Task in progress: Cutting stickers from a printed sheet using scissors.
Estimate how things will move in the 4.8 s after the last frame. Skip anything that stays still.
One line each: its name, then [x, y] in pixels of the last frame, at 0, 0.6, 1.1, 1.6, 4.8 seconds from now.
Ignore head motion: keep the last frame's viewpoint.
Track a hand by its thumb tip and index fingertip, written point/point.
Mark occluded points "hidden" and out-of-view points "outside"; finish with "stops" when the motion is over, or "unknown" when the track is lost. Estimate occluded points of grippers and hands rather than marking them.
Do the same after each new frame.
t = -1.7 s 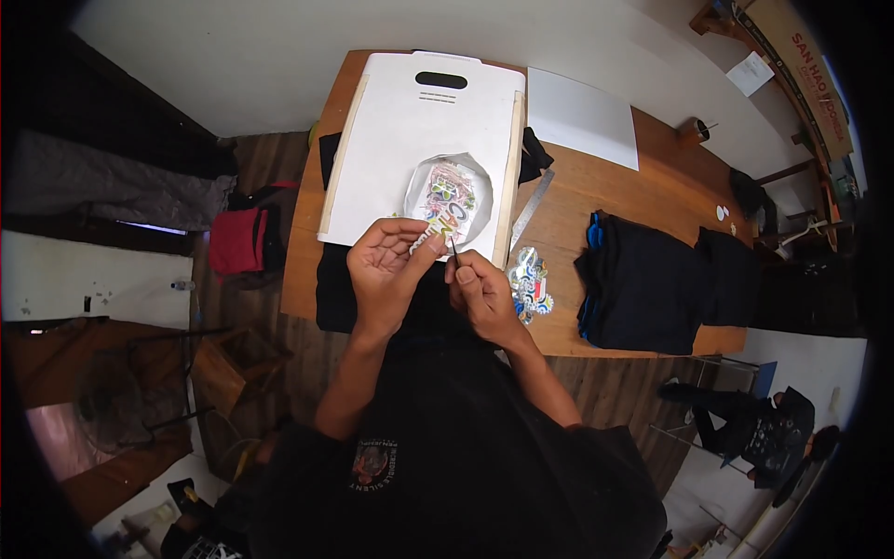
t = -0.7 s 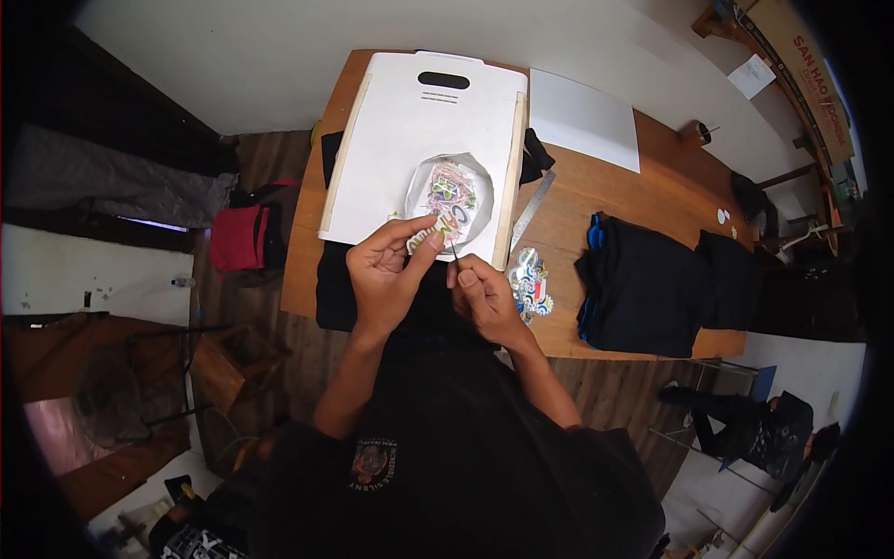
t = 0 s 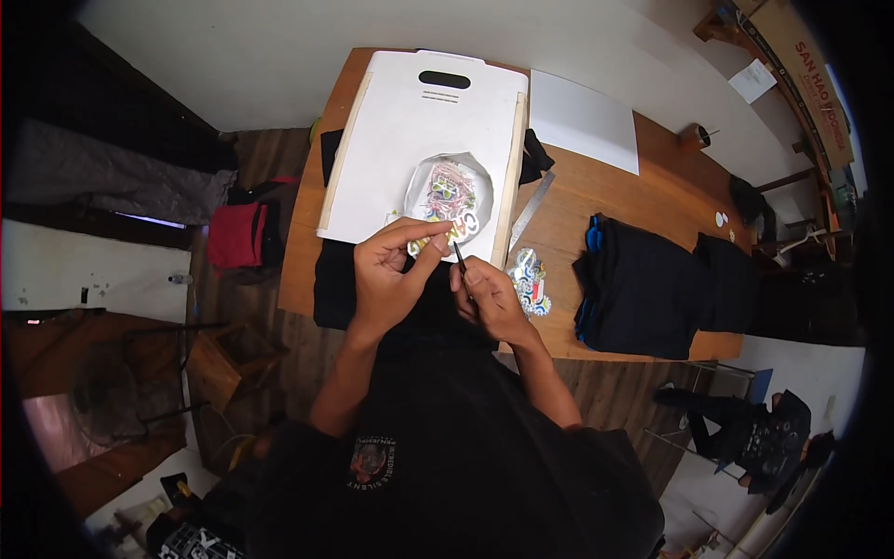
colorful CAMPING lettering sticker: [444, 235] [446, 239] [439, 235] [472, 254] [464, 235]
small black snip scissors: [461, 260] [462, 263] [456, 259] [483, 277] [478, 268]
left hand: [435, 234]/[442, 215] [440, 240]/[447, 222] [432, 237]/[439, 218] [465, 259]/[471, 239] [461, 249]/[462, 227]
right hand: [467, 267]/[449, 285] [467, 268]/[451, 287] [457, 266]/[445, 284] [488, 286]/[469, 301] [483, 270]/[461, 287]

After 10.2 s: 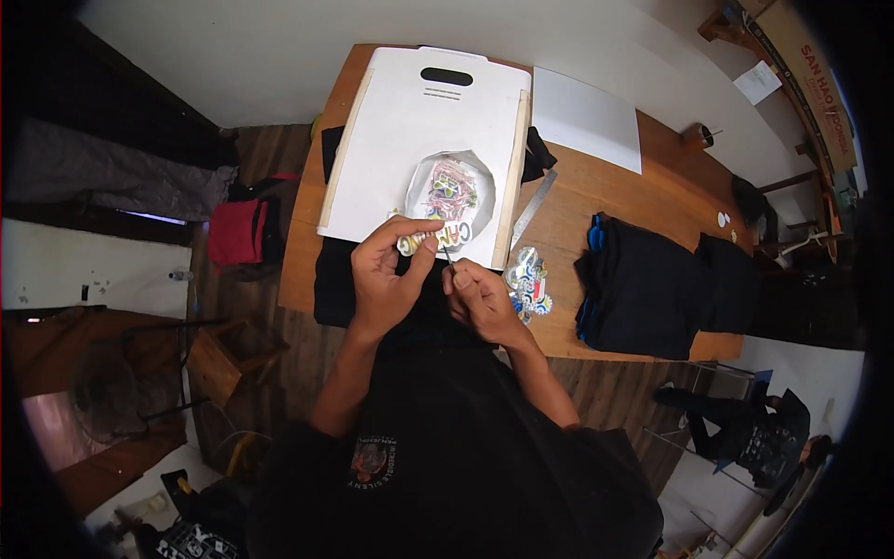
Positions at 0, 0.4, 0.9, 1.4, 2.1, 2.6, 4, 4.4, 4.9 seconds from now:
colorful CAMPING lettering sticker: [434, 238] [436, 237] [447, 243] [472, 292] [449, 265] [440, 263] [447, 296] [455, 302] [447, 302]
small black snip scissors: [451, 266] [453, 265] [462, 275] [491, 307] [500, 285] [489, 280] [472, 309] [468, 311] [457, 311]
left hand: [428, 237]/[431, 219] [428, 235]/[433, 218] [437, 244]/[433, 218] [450, 292]/[453, 295] [438, 263]/[437, 255] [431, 264]/[430, 256] [439, 286]/[443, 259] [446, 296]/[448, 266] [439, 300]/[441, 269]
right hand: [452, 271]/[442, 290] [454, 271]/[444, 289] [463, 279]/[448, 292] [494, 292]/[475, 302] [509, 278]/[468, 276] [495, 279]/[463, 279] [477, 316]/[447, 310] [469, 326]/[437, 303] [459, 326]/[427, 315]

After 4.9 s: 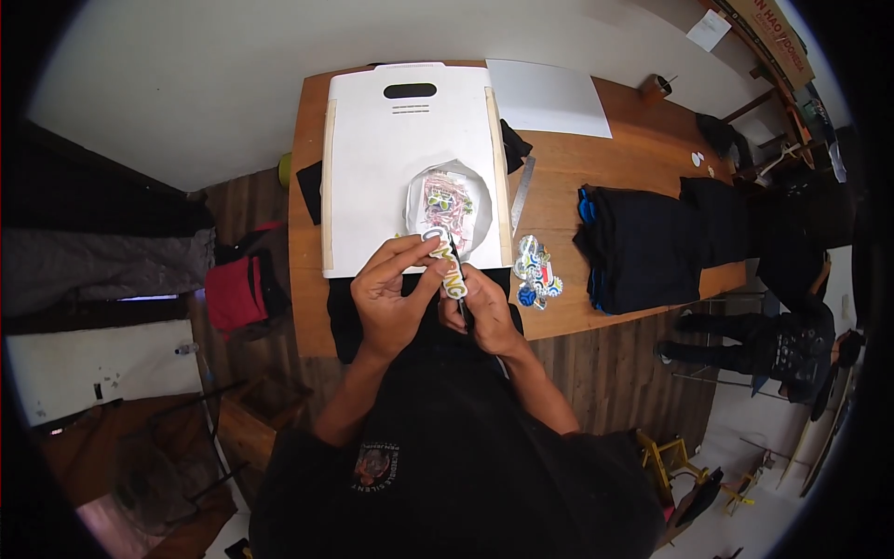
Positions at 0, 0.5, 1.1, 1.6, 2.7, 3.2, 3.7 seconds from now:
colorful CAMPING lettering sticker: [446, 261] [463, 247] stops
small black snip scissors: [458, 268] [474, 255] stops
left hand: [437, 263]/[428, 232] [454, 248]/[444, 220] stops
right hand: [466, 280]/[432, 285] [481, 262]/[450, 272] [477, 263]/[443, 264] stops

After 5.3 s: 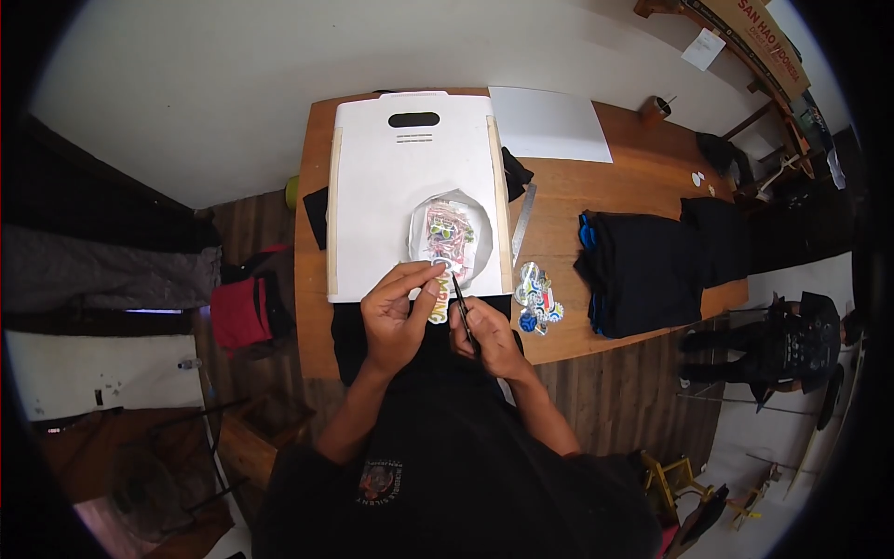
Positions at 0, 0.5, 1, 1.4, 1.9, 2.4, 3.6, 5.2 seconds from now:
colorful CAMPING lettering sticker: hidden [440, 292] [440, 293] [439, 291] [438, 290] [436, 291] [433, 289] [424, 283]

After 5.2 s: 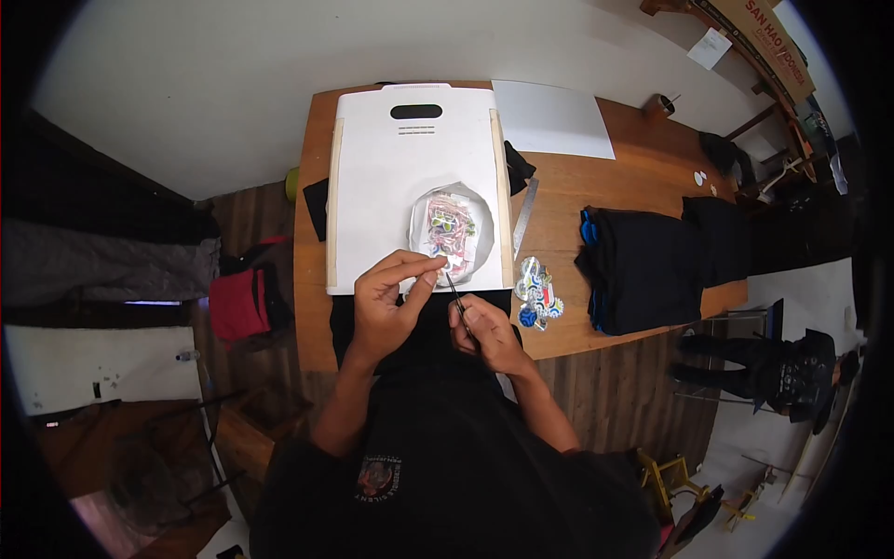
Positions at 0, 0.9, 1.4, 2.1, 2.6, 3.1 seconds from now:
small black snip scissors: [458, 302] [470, 300] [493, 275] [478, 296] [457, 302] [457, 301]
left hand: [425, 270]/[436, 255] [425, 270]/[433, 253] [440, 287]/[430, 260] [434, 270]/[410, 226] [431, 267]/[404, 221] [433, 264]/[405, 218]
right hand: [464, 308]/[447, 322] [467, 302]/[448, 313] [458, 278]/[458, 285] [481, 290]/[461, 294] [458, 310]/[443, 314] [460, 306]/[446, 316]

